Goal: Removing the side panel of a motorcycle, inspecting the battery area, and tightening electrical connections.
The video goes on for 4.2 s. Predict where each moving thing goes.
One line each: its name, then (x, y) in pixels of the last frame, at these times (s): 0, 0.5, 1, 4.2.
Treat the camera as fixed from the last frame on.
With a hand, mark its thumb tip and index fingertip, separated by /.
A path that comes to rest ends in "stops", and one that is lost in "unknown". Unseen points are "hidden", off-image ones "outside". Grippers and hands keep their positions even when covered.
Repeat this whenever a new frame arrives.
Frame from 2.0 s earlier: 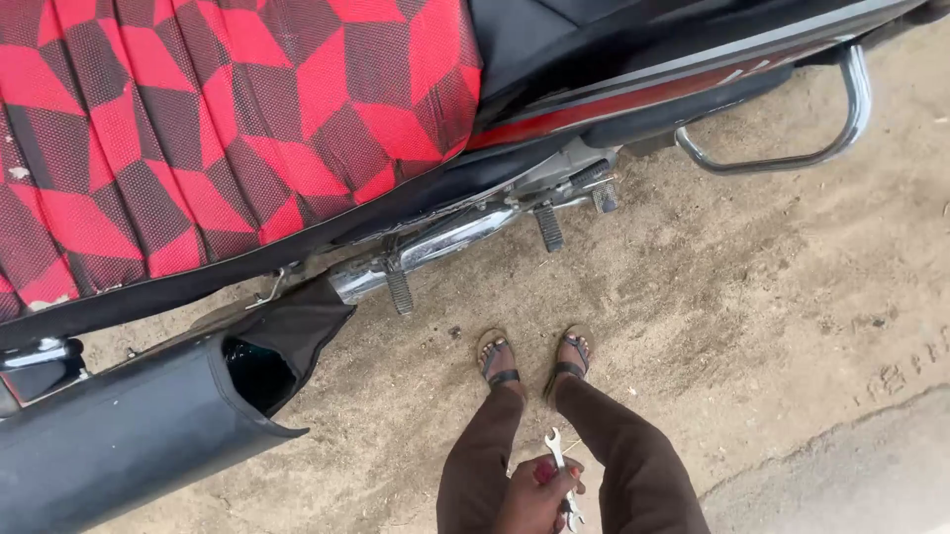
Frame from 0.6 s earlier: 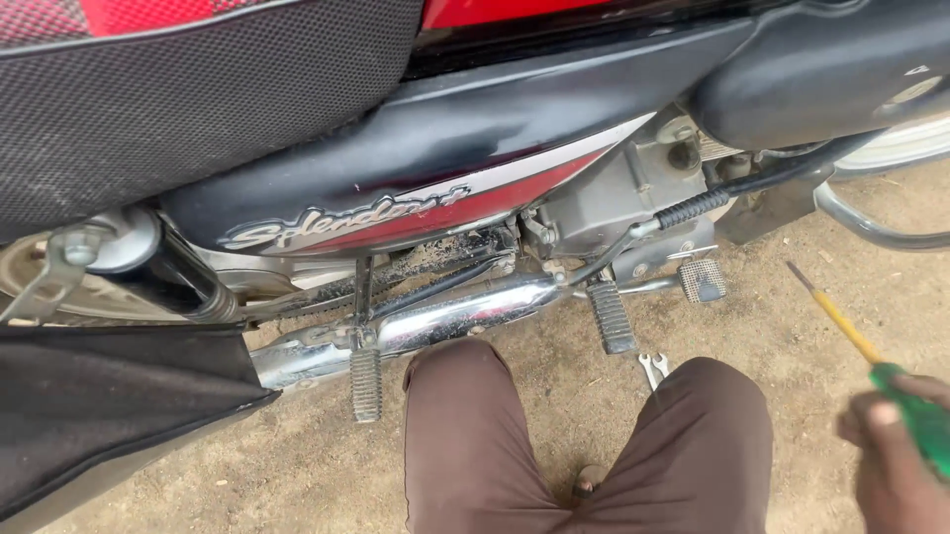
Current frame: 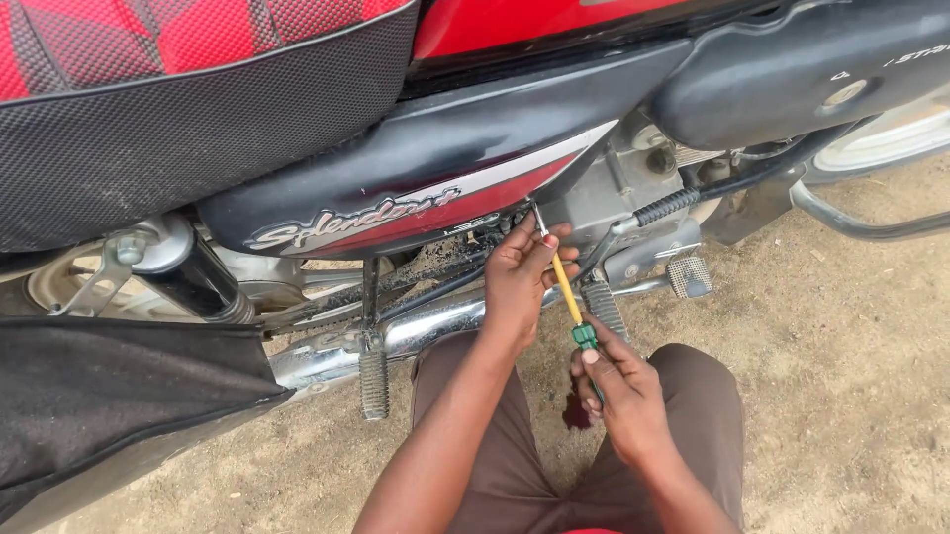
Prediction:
green and yellow screwdriver: (576, 314) (582, 315) (573, 311) (596, 310)
left hand: (552, 240)/(549, 208) (552, 239)/(542, 203) (560, 299)/(583, 313) (546, 218)/(557, 217)
right hand: (588, 357)/(583, 318) (593, 355)/(585, 318) (602, 340)/(588, 363) (595, 369)/(607, 337)

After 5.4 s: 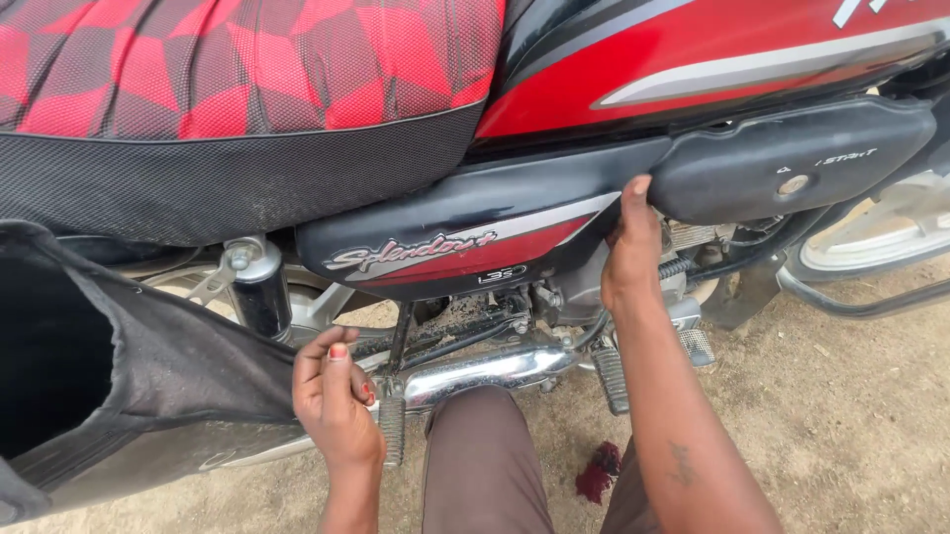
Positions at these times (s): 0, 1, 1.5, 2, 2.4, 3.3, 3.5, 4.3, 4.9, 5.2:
black and red Splendor side panel: (475, 225) (575, 333) (255, 31) (169, 94) (157, 95) hidden hidden hidden hidden hidden
kick-start lever with ribbed rubber grip: (671, 268) (671, 268) (668, 277) (664, 287) (660, 296) (630, 333) stops
small metal panel screw: hidden hidden outside (189, 517) hidden hidden hidden hidden hidden hidden
left hand: (340, 346)/(340, 328) (336, 358)/(308, 335) outside (239, 498)/(194, 501) (518, 291)/(515, 282) (545, 262)/(546, 258) (544, 261)/(547, 257) (542, 263)/(547, 261) (537, 269)/(540, 262) (540, 275)/(544, 277)
right hand: (645, 174)/(616, 172) (745, 296)/(741, 291) (194, 194)/(220, 140) (330, 173)/(336, 113) (602, 301)/(631, 273) (561, 249)/(563, 245) (565, 257)/(563, 244) (549, 250)/(563, 252) (669, 304)/(675, 287) (744, 522)/(744, 520)

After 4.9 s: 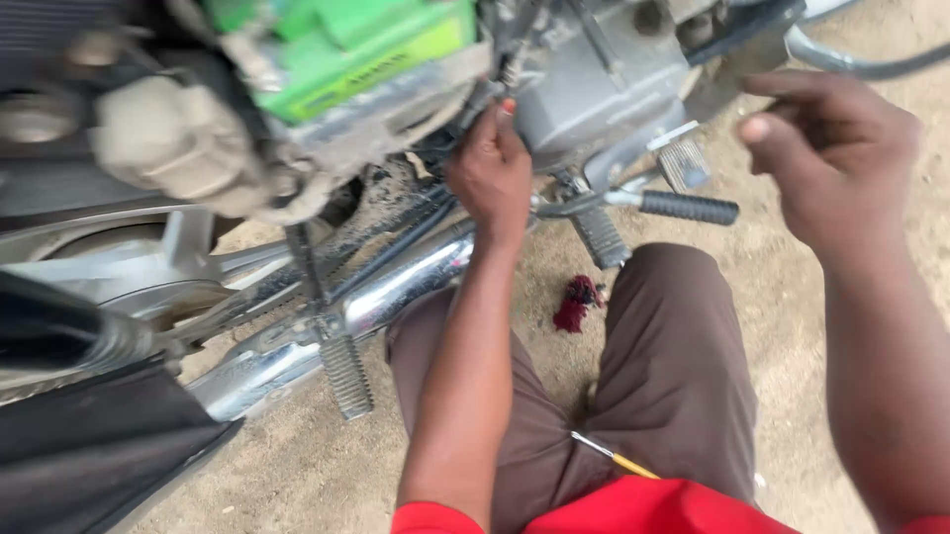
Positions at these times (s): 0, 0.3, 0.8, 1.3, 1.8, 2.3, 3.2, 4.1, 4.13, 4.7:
larger silver open-end wrench: hidden (668, 306) (668, 306) (672, 296) (735, 306) (602, 180) (605, 195) (542, 145) (548, 146) (578, 205)
smaller silver open-end wrench: hidden (644, 305) (644, 305) (664, 295) (754, 307) (696, 139) (640, 98) (655, 161) (629, 160) (577, 154)
left hand: (497, 120)/(500, 107) (507, 132)/(513, 132) (543, 148)/(526, 131) (496, 213)/(480, 193) (628, 221)/(599, 164) (558, 190)/(554, 182) (557, 181)/(560, 175) (535, 181)/(541, 154) (538, 179)/(544, 152) (594, 205)/(568, 168)
right hand: (719, 141)/(725, 110) (743, 342)/(742, 339) (656, 324)/(651, 317) (686, 317)/(683, 313) (732, 323)/(731, 325) (665, 202)/(681, 184) (609, 164)/(613, 161) (624, 186)/(623, 180) (606, 185)/(605, 179) (575, 169)/(572, 146)

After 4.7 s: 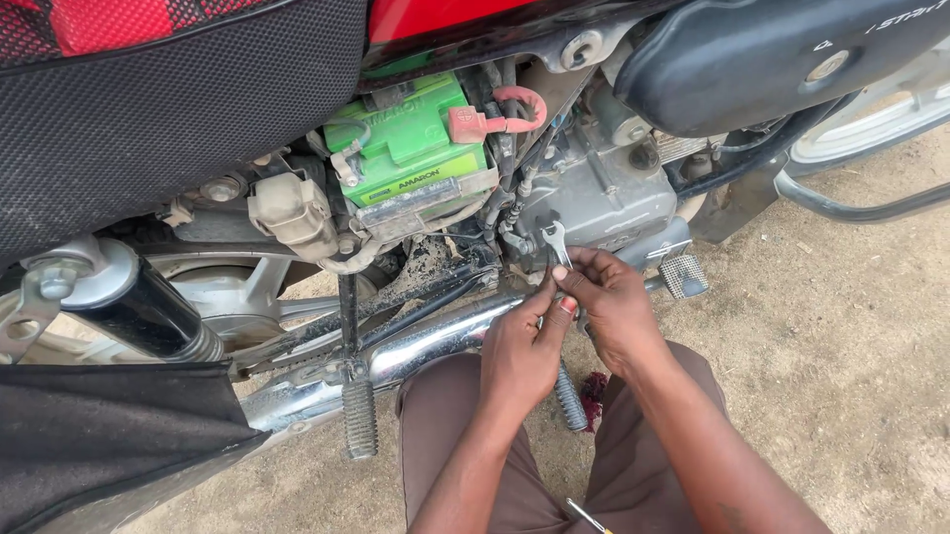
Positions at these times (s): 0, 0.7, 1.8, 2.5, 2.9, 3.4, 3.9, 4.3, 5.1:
larger silver open-end wrench: (558, 301) (563, 239) (532, 246) (526, 242) (535, 269) (485, 263) (504, 241) stops
smaller silver open-end wrench: (564, 260) (577, 223) (549, 210) (545, 197) (599, 223) hidden hidden hidden hidden
left hand: (571, 302)/(555, 270) (533, 290)/(540, 276) (538, 266)/(521, 216) (530, 256)/(547, 253) (549, 275)/(543, 298) (513, 258)/(513, 254) (510, 230)/(503, 229) (508, 233)/(508, 229) (504, 229)/(505, 221)
right hand: (561, 272)/(560, 254) (565, 234)/(561, 220) (552, 219)/(540, 196) (571, 218)/(557, 185) (572, 243)/(578, 235) (542, 237)/(536, 220) (518, 190)/(521, 185) (535, 210)/(529, 195) (541, 226)/(533, 205)

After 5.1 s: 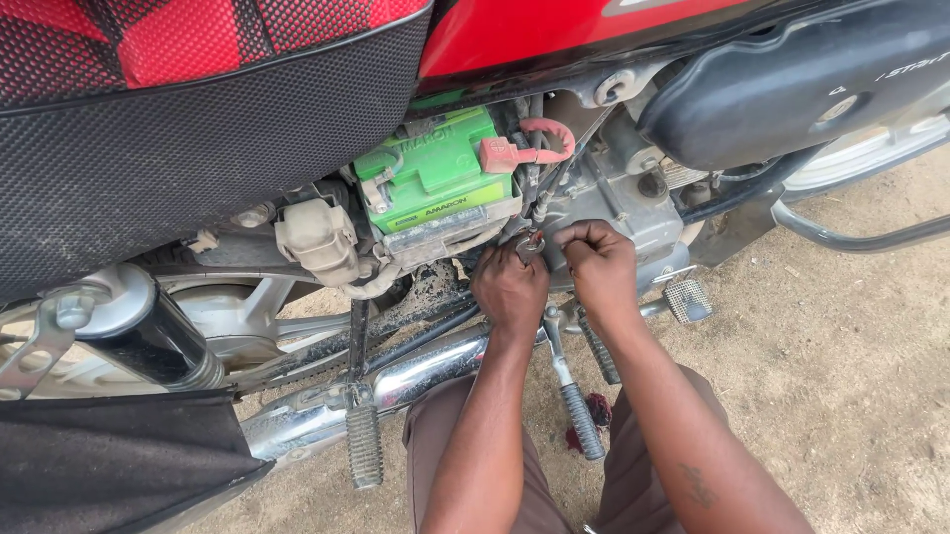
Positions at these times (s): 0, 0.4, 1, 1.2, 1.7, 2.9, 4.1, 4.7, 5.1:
larger silver open-end wrench: (525, 257) (522, 256) (522, 255) (522, 258) (519, 257) (599, 291) (568, 264) (547, 256) (545, 254)
smaller silver open-end wrench: hidden hidden hidden hidden hidden (603, 320) (535, 336) (541, 356) (541, 355)
left hand: (525, 243)/(526, 235) (521, 247)/(521, 239) (523, 245)/(525, 244) (523, 244)/(523, 243) (525, 251)/(519, 251) (552, 240)/(597, 242) (539, 259)/(546, 266) (557, 264)/(562, 289) (548, 258)/(552, 279)
right hand: (563, 241)/(554, 219) (561, 231)/(550, 214) (567, 234)/(556, 219) (565, 222)/(561, 209) (539, 199)/(554, 200) (641, 310)/(622, 296) (578, 258)/(568, 252) (561, 284)/(546, 279) (521, 354)/(512, 353)

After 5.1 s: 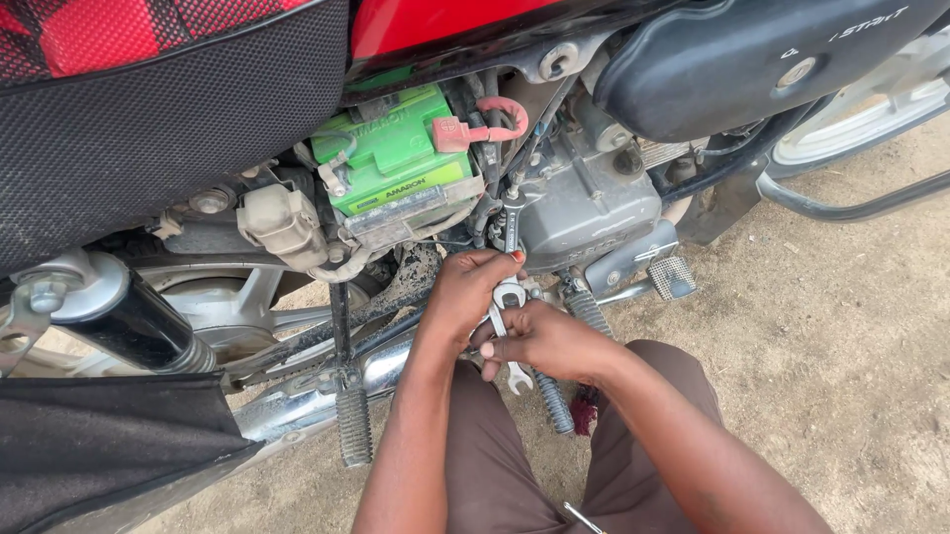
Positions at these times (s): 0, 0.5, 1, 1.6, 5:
larger silver open-end wrench: (511, 249) (492, 253) (493, 253) (491, 260) hidden
smaller silver open-end wrench: (506, 349) (571, 248) (530, 194) (530, 208) hidden
left hand: (513, 253)/(518, 274) (500, 251)/(504, 220) (496, 254)/(495, 225) (494, 254)/(496, 223) outside
right hand: (485, 348)/(479, 347) (548, 283)/(539, 255) (551, 207)/(524, 190) (545, 222)/(526, 200) (876, 128)/outside

